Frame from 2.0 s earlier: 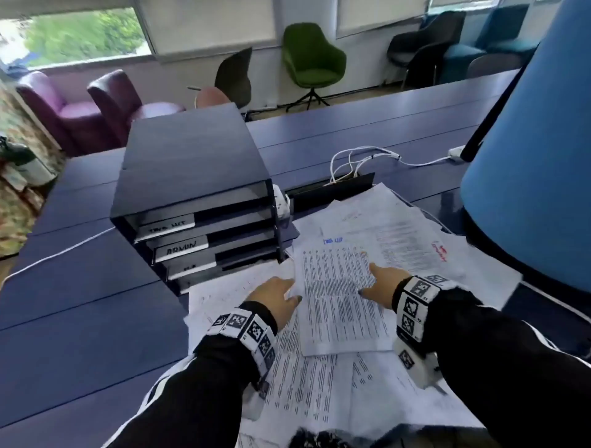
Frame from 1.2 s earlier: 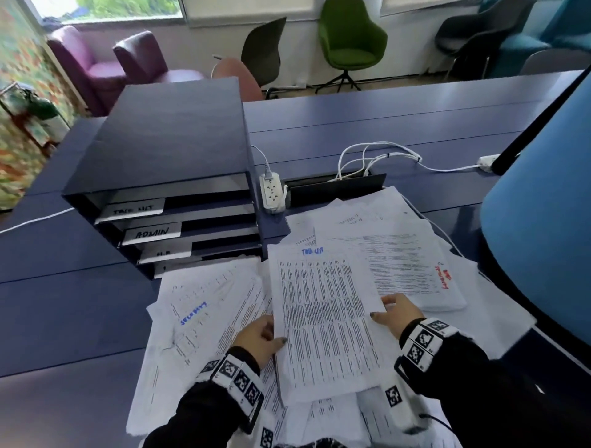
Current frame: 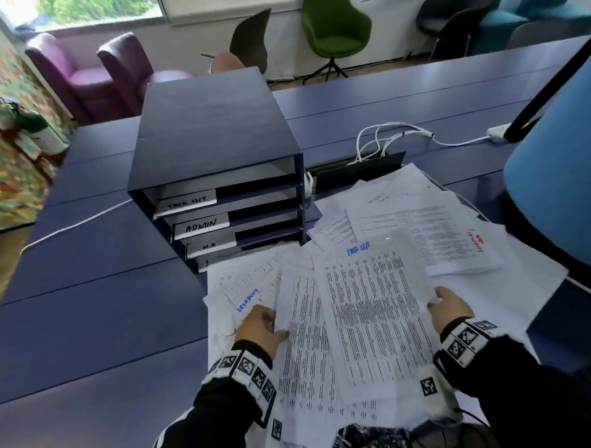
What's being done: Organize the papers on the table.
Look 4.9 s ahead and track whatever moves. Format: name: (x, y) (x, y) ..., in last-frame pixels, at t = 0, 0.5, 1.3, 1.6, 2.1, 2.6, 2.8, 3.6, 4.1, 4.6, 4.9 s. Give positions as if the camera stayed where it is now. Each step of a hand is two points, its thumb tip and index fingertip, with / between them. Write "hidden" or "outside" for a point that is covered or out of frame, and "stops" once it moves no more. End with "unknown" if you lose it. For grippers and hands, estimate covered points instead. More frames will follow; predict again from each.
printed sheet with light blue TASK LIST heading: (379, 312) (396, 314) (397, 311) (397, 315) (386, 305) (345, 290) (346, 290) (331, 277) (341, 269) (346, 286) (346, 291)
printed sheet with red scribble above SECURITY: (309, 346) (291, 325) (283, 295) (291, 312) (290, 272) stops
printed sheet marked red SECURITY and black I.T.: (425, 236) (425, 236) (425, 236) (425, 236) (425, 236) (425, 236) (425, 236) (439, 259) (434, 238) (409, 292) (380, 373)
left hand: (287, 330)/(274, 319) (241, 295)/(243, 297) (225, 277)/(225, 267) (236, 288)/(232, 272) (335, 285)/(331, 279) (298, 280)/(301, 277) (300, 280)/(303, 279) (292, 273)/(294, 265) (298, 267)/(300, 260) (300, 281)/(292, 275) (300, 282)/(296, 277)
right hand: (436, 305)/(430, 303) (456, 321)/(455, 319) (452, 317)/(453, 315) (452, 316)/(455, 315) (437, 307)/(437, 309) (455, 267)/(451, 277) (451, 259)/(452, 272) (473, 263)/(467, 248) (468, 240)/(466, 235) (405, 283)/(399, 273) (471, 266)/(465, 254)

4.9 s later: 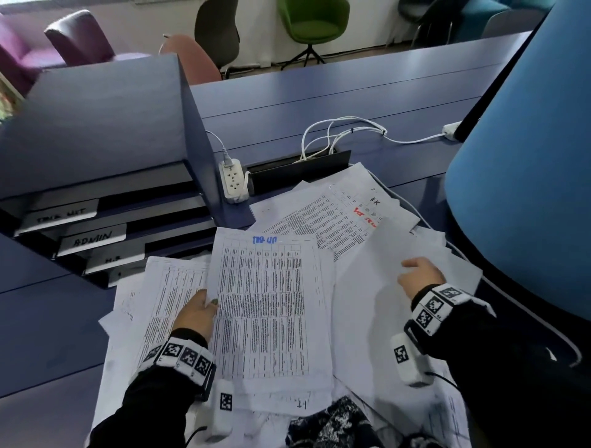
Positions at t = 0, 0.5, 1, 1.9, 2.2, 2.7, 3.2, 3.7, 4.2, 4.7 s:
printed sheet with light blue TASK LIST heading: (269, 307) (269, 307) (269, 307) (231, 276) (229, 271) (232, 261) (248, 249) (250, 252) hidden hidden
printed sheet with dark blue TASK LIST heading: (388, 309) (394, 307) (391, 247) (307, 318) (320, 318) (309, 322) (332, 314) (307, 320) (286, 337) (282, 338)
left hand: (213, 300)/(213, 293) (216, 298)/(212, 292) (216, 297)/(210, 291) (215, 300)/(215, 293) (212, 300)/(213, 296) (212, 300)/(214, 297) (206, 279)/(210, 268) (265, 268)/(271, 275) (250, 287)/(241, 279) (240, 294)/(232, 293)
right hand: (403, 278)/(400, 265) (436, 289)/(455, 271) (429, 191)/(425, 174) (326, 289)/(323, 287) (406, 287)/(405, 291) (386, 303)/(403, 306) (412, 261)/(402, 252) (347, 232)/(337, 220) (374, 254)/(366, 240) (376, 256)/(376, 251)

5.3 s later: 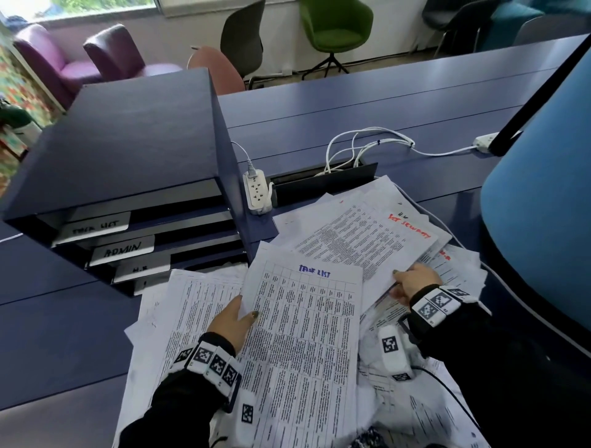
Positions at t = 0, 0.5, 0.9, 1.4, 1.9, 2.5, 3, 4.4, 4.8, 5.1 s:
printed sheet with dark blue TASK LIST heading: (299, 351) (291, 351) (291, 351) (284, 319) (289, 340) (291, 344) (293, 346) (296, 348) (287, 337) (271, 323)
printed sheet with long red SECURITY heading: (360, 245) (415, 291) (403, 308) (377, 335) (362, 351) (361, 339) (363, 336) (364, 344) stops
printed sheet with red SECURITY and corner scribble: hidden (365, 251) (365, 251) (365, 251) (365, 251) (365, 251) (381, 270) (368, 281) stops
printed sheet with black H.R heading: (411, 218) (411, 218) (411, 218) (411, 218) (411, 218) (411, 218) (411, 218) (385, 238) (397, 186) (424, 142)
left hand: (257, 308)/(250, 297) (246, 313)/(239, 302) (245, 319)/(241, 307) (236, 294)/(231, 280) (245, 310)/(239, 300) (248, 313)/(243, 300) (254, 314)/(250, 302) (255, 315)/(251, 300) (243, 309)/(239, 293) (230, 292)/(224, 277)
right hand: (394, 272)/(395, 274) (470, 284)/(470, 282) (446, 298)/(444, 289) (396, 315)/(383, 302) (398, 284)/(398, 272) (375, 267)/(376, 268) (414, 272)/(413, 274) (394, 262)/(394, 258) (438, 195)/(434, 182) (461, 168)/(460, 146)

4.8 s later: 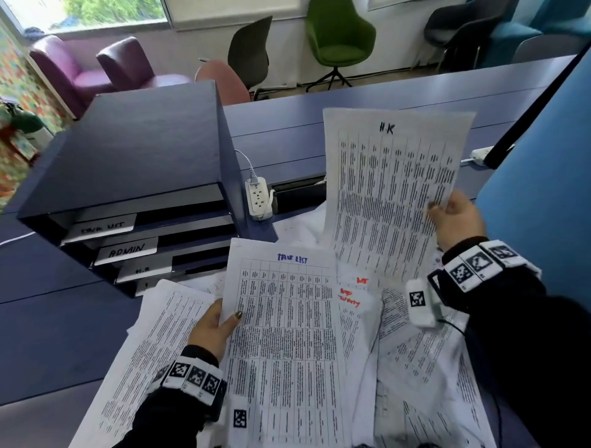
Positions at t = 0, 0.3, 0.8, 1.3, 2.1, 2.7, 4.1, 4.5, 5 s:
printed sheet with dark blue TASK LIST heading: (284, 342) (268, 328) (247, 293) (253, 292) (297, 349) (299, 349) (249, 291) (252, 306) (294, 349)
printed sheet with black H.R heading: (390, 194) (413, 152) (411, 237) (366, 269) (368, 355) (368, 355) (368, 355) (368, 355) hidden
printed sheet with red H.R heading: (392, 305) (392, 305) (392, 305) (392, 305) (392, 305) (408, 283) (398, 250) (348, 323) (360, 337)
left hand: (242, 311)/(237, 296) (229, 293)/(224, 279) (195, 269)/(194, 249) (201, 264)/(197, 248) (251, 320)/(246, 307) (253, 318)/(243, 305) (201, 272)/(197, 259) (203, 281)/(203, 265) (249, 315)/(244, 302)
right hand: (431, 204)/(428, 192) (452, 179)/(451, 157) (433, 237)/(431, 221) (389, 260)/(385, 253) (419, 294)/(420, 299) (422, 301)/(422, 301) (428, 251)/(430, 238) (369, 324)/(374, 324) (416, 314)/(418, 308)

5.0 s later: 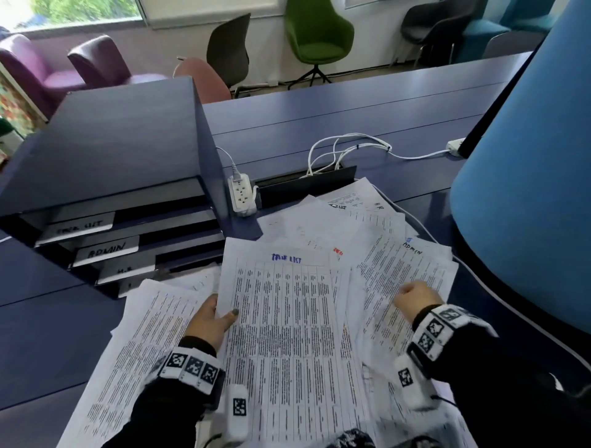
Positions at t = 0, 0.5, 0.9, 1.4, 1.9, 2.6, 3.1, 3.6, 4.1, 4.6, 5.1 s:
printed sheet with dark blue TASK LIST heading: (282, 340) (281, 350) (282, 352) (284, 350) (261, 321) (277, 343) (276, 346) (275, 345) (275, 346) (261, 343) (234, 326)
printed sheet with black ADMIN heading: (399, 282) (403, 298) (405, 299) (412, 230) (386, 224) (340, 329) (339, 335) stops
printed sheet with red scribbled ADMIN heading: hidden hidden hidden (344, 259) (344, 259) (344, 259) (344, 259) (344, 257) (360, 235) (374, 172) (339, 247)
left hand: (236, 309)/(231, 297) (238, 320)/(231, 309) (239, 324)/(232, 311) (237, 322)/(234, 307) (209, 302)/(209, 278) (230, 315)/(226, 300) (230, 321)/(222, 308) (231, 321)/(224, 308) (229, 322)/(223, 308) (209, 322)/(203, 310) (178, 316)/(179, 302)
right hand: (398, 299)/(400, 293) (432, 292)/(434, 291) (437, 278)/(436, 277) (475, 207)/(471, 201) (446, 202)/(448, 198) (350, 307)/(343, 299) (359, 275)/(379, 269) (364, 276)/(365, 283) (409, 205)/(399, 212) (454, 137)/(440, 129) (394, 198)/(385, 191)

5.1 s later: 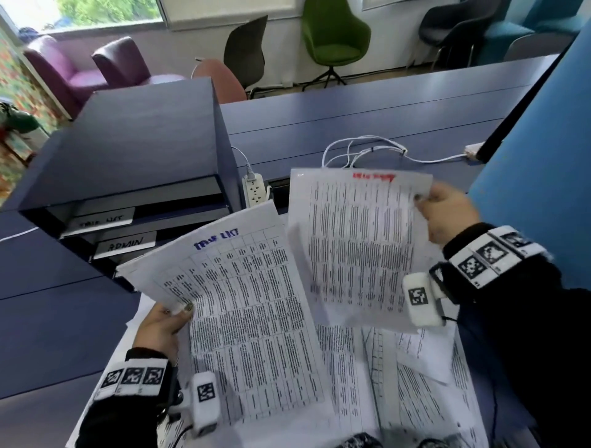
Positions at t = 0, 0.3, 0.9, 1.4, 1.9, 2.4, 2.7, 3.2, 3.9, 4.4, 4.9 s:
printed sheet with dark blue TASK LIST heading: (245, 323) (250, 331) (283, 343) (282, 346) (282, 346) (271, 340) (220, 303) (204, 321) (241, 329) (288, 343) (290, 338)
printed sheet with red scribbled ADMIN heading: (358, 248) (362, 299) (348, 329) (348, 329) (348, 329) (348, 329) (348, 329) (348, 329) (348, 329) hidden hidden
printed sheet with red ADMIN heading and blank back: (347, 225) (347, 225) (347, 225) (349, 230) (351, 224) (348, 203) (342, 230) (312, 296) (338, 319) (360, 314) (360, 314)
printed sheet with small black heading: (391, 224) (391, 224) (391, 224) (391, 224) (391, 224) (391, 224) (391, 224) (391, 224) (391, 224) (391, 224) (377, 239)
left hand: (191, 311)/(193, 298) (199, 319)/(200, 297) (238, 314)/(236, 299) (242, 317)/(236, 301) (241, 318)/(236, 303) (224, 325)/(224, 306) (165, 309)/(167, 282) (148, 324)/(150, 300) (190, 318)/(193, 295) (241, 316)/(236, 298) (245, 314)/(243, 302)
right hand: (410, 201)/(401, 194) (399, 252)/(395, 244) (381, 274)/(388, 279) (380, 265)/(386, 274) (394, 238)/(389, 249) (396, 213)/(387, 214) (374, 248)/(366, 255) (340, 345)/(340, 346) (367, 321)/(375, 312) (410, 284)/(415, 288) (419, 262)/(418, 253)

